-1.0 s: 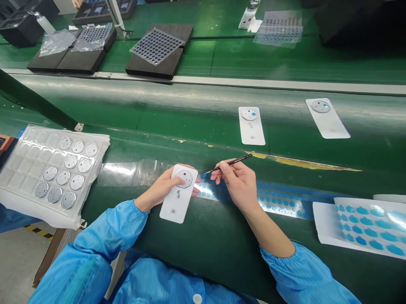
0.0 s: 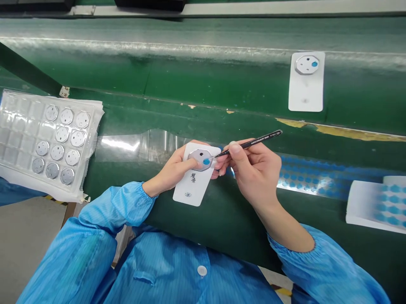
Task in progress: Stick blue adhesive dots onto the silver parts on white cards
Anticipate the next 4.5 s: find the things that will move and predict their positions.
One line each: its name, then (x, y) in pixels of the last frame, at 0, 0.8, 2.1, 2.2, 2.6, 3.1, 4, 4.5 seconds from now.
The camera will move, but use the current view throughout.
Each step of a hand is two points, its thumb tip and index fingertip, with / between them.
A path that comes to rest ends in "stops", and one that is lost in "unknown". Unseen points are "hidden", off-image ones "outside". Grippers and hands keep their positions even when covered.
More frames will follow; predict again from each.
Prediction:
black tweezers: (249, 144) (250, 144) (261, 144) (240, 146) (230, 150) (223, 151) (257, 117) (274, 100)
white card with silver disc: (196, 174) (196, 173) (195, 172) (197, 172) (202, 173) (199, 171) (271, 74) (268, 63)
blue adhesive dot: (207, 161) (206, 162) (203, 155) (204, 155) (203, 155) (203, 156) (304, 22) hidden
left hand: (206, 167)/(210, 150) (206, 167)/(210, 151) (209, 160)/(205, 141) (207, 165)/(204, 141) (212, 169)/(209, 145) (209, 161)/(208, 145) (202, 157)/(207, 148) (215, 180)/(198, 187)
right hand: (231, 145)/(226, 151) (230, 146)/(226, 151) (244, 146)/(233, 147) (222, 151)/(217, 146) (209, 158)/(210, 154) (206, 161)/(206, 152) (288, 87)/(275, 108) (268, 100)/(265, 101)

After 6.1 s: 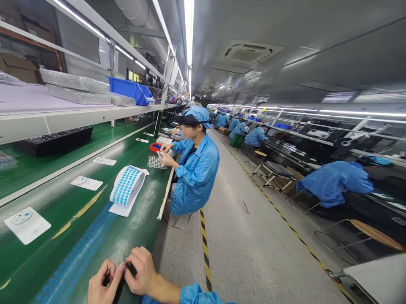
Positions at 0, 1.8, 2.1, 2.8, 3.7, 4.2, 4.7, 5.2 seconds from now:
black tweezers: (129, 268) hidden hidden (44, 280) (38, 287) (41, 283) stops

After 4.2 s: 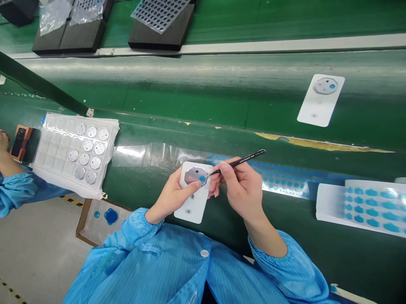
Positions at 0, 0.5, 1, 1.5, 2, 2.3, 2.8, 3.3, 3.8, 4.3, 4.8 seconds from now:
black tweezers: (237, 163) (238, 163) (236, 163) (237, 163) (256, 166) (222, 160) (220, 165) stops
white card with silver disc: (193, 192) (194, 192) (194, 193) (195, 192) (196, 192) (198, 185) (199, 184) (200, 187) (200, 194) stops
blue adhesive dot: (202, 179) (204, 180) (203, 180) (204, 179) (201, 172) (200, 169) (200, 171) (202, 172) (203, 174) stops
left hand: (205, 180)/(202, 175) (207, 182)/(204, 175) (207, 182)/(205, 175) (208, 181)/(205, 174) (208, 177)/(202, 174) (205, 177)/(195, 167) (208, 181)/(201, 169) stops
right hand: (221, 164)/(216, 171) (220, 165)/(215, 172) (220, 164)/(215, 171) (220, 164)/(215, 171) (240, 165)/(229, 173) (211, 167)/(207, 162) (204, 171)/(207, 175) (202, 172)/(206, 176) (209, 171)/(208, 179) stops

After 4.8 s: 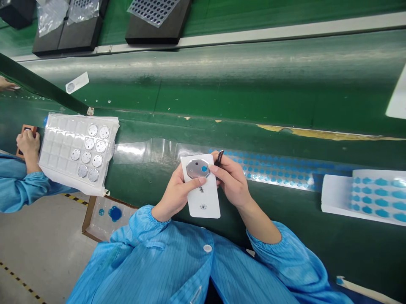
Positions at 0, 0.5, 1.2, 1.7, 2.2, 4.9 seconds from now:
black tweezers: (219, 160) (218, 159) (214, 161) (200, 167) (391, 71) hidden
white card with silver disc: (200, 186) (201, 189) (198, 188) (176, 165) (380, 41) hidden
blue adhesive dot: (204, 169) (204, 168) (184, 157) (171, 150) hidden hidden
left hand: (209, 178)/(202, 165) (210, 180)/(204, 164) (203, 170)/(199, 165) (174, 153)/(169, 148) (211, 190)/(213, 188) (101, 112)/(96, 108)
right hand: (209, 164)/(209, 172) (208, 165)/(210, 171) (204, 167)/(206, 173) (190, 169)/(197, 175) (372, 59)/(352, 89) unknown

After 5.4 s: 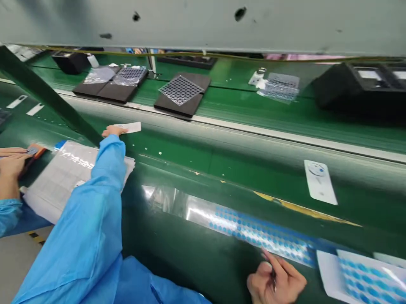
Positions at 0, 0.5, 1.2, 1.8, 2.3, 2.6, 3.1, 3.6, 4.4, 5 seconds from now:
black tweezers: hidden (237, 213) (233, 213) (239, 230) (238, 233) (237, 234) (236, 233) (236, 232) stops
white card with silver disc: (127, 128) (145, 160) (194, 243) (203, 257) (200, 262) (199, 262) (198, 262) (197, 260) stops
blue adhesive dot: hidden hidden (216, 217) (209, 239) (208, 243) stops

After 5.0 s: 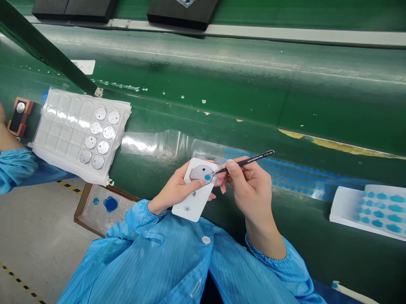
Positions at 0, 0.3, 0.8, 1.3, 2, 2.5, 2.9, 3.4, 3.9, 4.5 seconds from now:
black tweezers: (244, 163) (245, 162) (245, 163) (247, 163) (245, 168) (228, 171) (229, 171) (227, 173) (240, 181) (261, 192)
white card with silver disc: (195, 189) (196, 189) (196, 189) (196, 190) (200, 189) (202, 189) (203, 190) (201, 192) (198, 195) (199, 202)
blue adhesive dot: (207, 177) (208, 177) (208, 177) (208, 176) (207, 172) (209, 174) (208, 174) (208, 175) (208, 179) (211, 187)
left hand: (212, 181)/(212, 165) (213, 181)/(213, 165) (213, 181)/(212, 165) (213, 181)/(212, 165) (210, 177)/(205, 158) (212, 180)/(207, 160) (212, 181)/(207, 163) (210, 177)/(205, 171) (206, 184)/(207, 172) (208, 192)/(211, 177)
right hand: (228, 162)/(223, 169) (229, 162)/(225, 169) (228, 162)/(223, 168) (228, 164)/(224, 168) (231, 169)/(225, 164) (209, 175)/(211, 177) (212, 175)/(211, 178) (215, 176)/(208, 179) unknown

